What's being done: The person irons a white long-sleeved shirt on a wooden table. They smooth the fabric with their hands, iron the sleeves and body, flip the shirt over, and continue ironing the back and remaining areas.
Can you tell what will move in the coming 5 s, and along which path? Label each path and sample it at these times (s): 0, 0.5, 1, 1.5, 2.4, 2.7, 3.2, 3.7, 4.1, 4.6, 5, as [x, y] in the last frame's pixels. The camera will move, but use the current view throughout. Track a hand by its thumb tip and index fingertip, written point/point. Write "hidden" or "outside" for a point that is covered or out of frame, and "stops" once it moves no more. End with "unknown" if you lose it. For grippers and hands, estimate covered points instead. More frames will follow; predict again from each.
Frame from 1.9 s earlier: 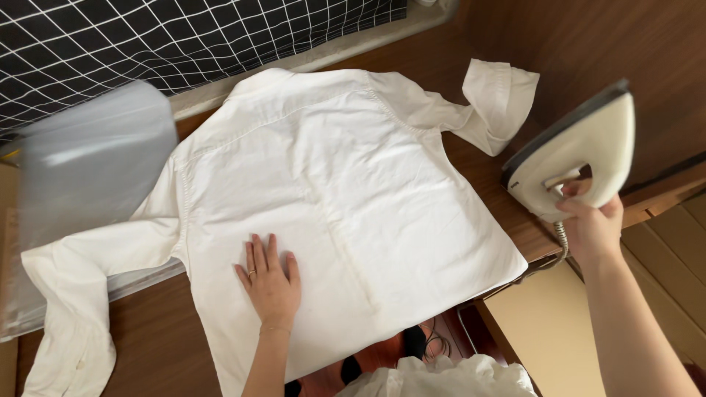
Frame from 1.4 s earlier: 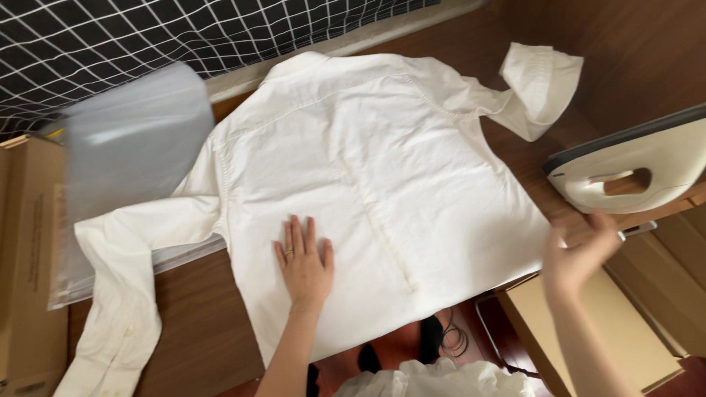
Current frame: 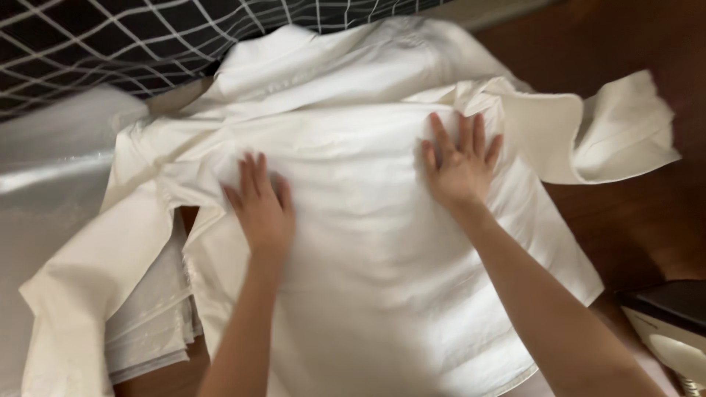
white long-sleeved shirt: [359, 193] [353, 243] stops
cream corded clothes iron: [671, 336] [671, 336] outside [558, 357] [556, 297] [537, 284] [454, 312] [439, 319] outside [553, 374] [563, 348]
left hand: [283, 180]/[263, 154] [370, 254]/[355, 222] [373, 285]/[358, 251] [360, 282]/[360, 253] [347, 276]/[355, 252] [594, 304]/[571, 283] [532, 343]/[493, 324] [385, 326]/[385, 296] [377, 323]/[379, 289] [377, 319]/[380, 290] [400, 312]/[405, 295]
right hand: [425, 144]/[432, 118] [491, 285]/[484, 272] outside [590, 378]/[593, 345] [607, 287]/[596, 244] [604, 284]/[570, 272] [559, 289]/[553, 269] [424, 340]/[440, 273] outside/[439, 379] [579, 389]/[585, 338] [637, 333]/[608, 313]

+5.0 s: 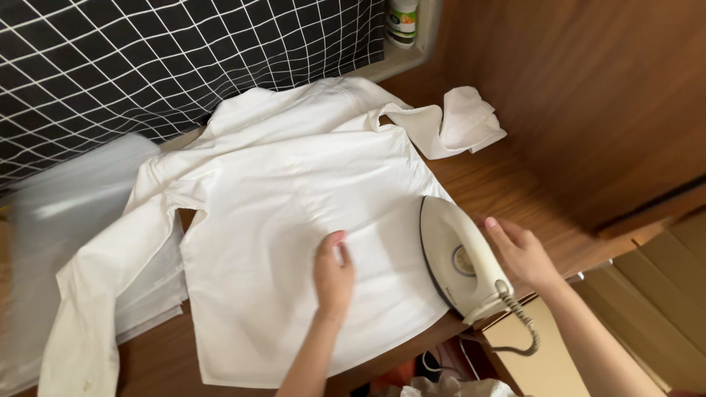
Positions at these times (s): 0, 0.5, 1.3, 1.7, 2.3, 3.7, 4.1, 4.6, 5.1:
cream corded clothes iron: [463, 259] [449, 258] [329, 291] [290, 240] [209, 273] [288, 244] [299, 277] [225, 320] [212, 341]
left hand: [340, 245]/[342, 233] [481, 236]/[472, 244] [334, 275]/[332, 284] [294, 214]/[295, 224] [204, 243]/[211, 259] [285, 203]/[295, 214] [296, 246]/[310, 262] [200, 296]/[223, 313] [139, 340]/[171, 338]
right hand: [484, 218]/[480, 222] [479, 237]/[471, 224] [416, 227]/[408, 218] [340, 237]/[335, 215] [347, 237]/[340, 217] [357, 219]/[347, 201] [358, 219]/[349, 201] [356, 216]/[348, 199] [218, 329]/[228, 270]

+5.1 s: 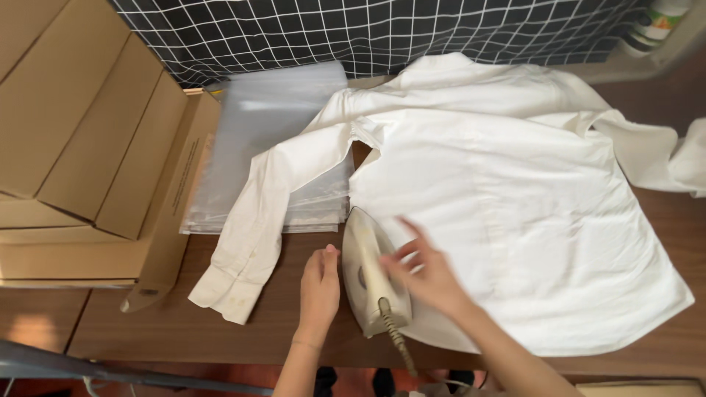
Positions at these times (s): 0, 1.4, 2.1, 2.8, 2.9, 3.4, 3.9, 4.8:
white long-sleeved shirt: [474, 182] [474, 182] [474, 182] [474, 182] [474, 182] [474, 182] [474, 182] [488, 171]
cream corded clothes iron: [373, 272] [488, 308] [404, 319] [423, 330] [450, 331] [566, 321] outside outside
left hand: [329, 243]/[339, 254] [508, 284]/[501, 302] [400, 292]/[379, 298] [362, 269]/[368, 275] [367, 269]/[367, 273] [404, 249]/[392, 230] [473, 215]/[468, 192] [541, 153]/[511, 115]
right hand: [384, 264]/[403, 217] [520, 271]/[516, 248] [516, 268]/[514, 245] [413, 325]/[423, 273] [444, 328]/[464, 278] [579, 311]/[575, 301] outside outside

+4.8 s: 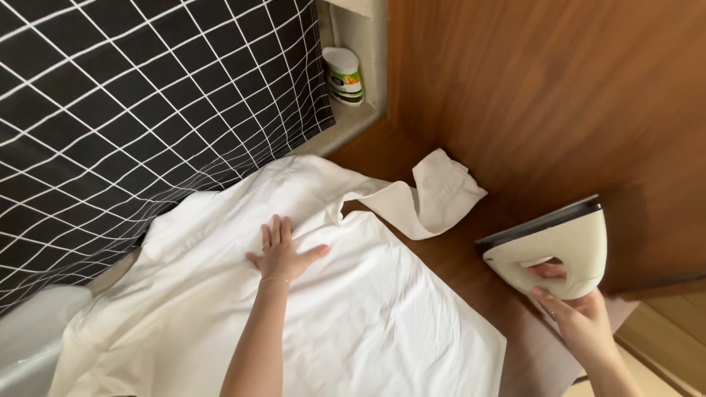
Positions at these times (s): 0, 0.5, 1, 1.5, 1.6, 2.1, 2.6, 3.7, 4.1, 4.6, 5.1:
white long-sleeved shirt: [298, 287] [266, 343] [236, 369] [225, 348] [225, 346] [228, 339] [222, 342] [231, 369] [241, 337] stops
cream corded clothes iron: [549, 249] [539, 264] [539, 264] [539, 264] [539, 264] [539, 264] [539, 264] [539, 264] [539, 264] [492, 247] [235, 275]
left hand: [328, 248]/[285, 218] [286, 309]/[228, 273] [231, 390]/[180, 346] [248, 311]/[210, 285] [248, 313]/[212, 285] [227, 318]/[197, 296] [213, 309]/[146, 286] [256, 367]/[199, 316] [244, 313]/[213, 289] [246, 304]/[212, 282] [226, 304]/[212, 282]
right hand: [538, 290]/[538, 275] [515, 326]/[533, 314] [400, 257]/[395, 222] [417, 206]/[426, 200] [418, 201]/[432, 186] [452, 236]/[441, 213] [405, 231]/[417, 206] [394, 266]/[412, 235] [519, 308]/[542, 317] [493, 259]/[512, 253] [214, 264]/[232, 245]

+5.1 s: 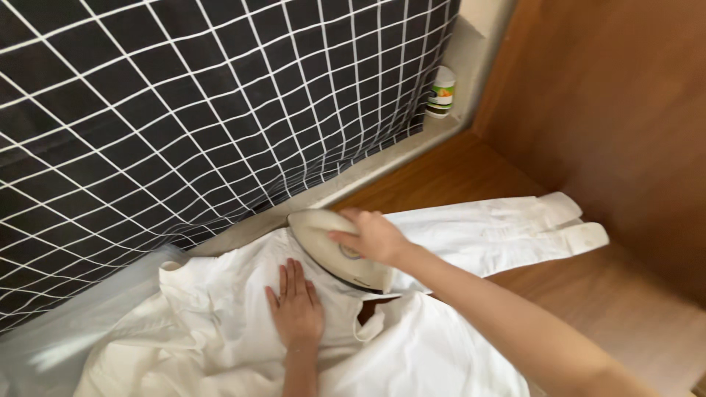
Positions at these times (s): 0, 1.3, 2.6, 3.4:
cream corded clothes iron: [340, 250] [481, 243] [556, 227] [538, 229]
left hand: [308, 285]/[296, 263] [358, 257]/[341, 235] [371, 252]/[357, 230] [567, 214]/[550, 218]
right hand: [329, 236]/[339, 223] [476, 221]/[493, 208] [557, 198]/[562, 213] [556, 227]/[546, 213]

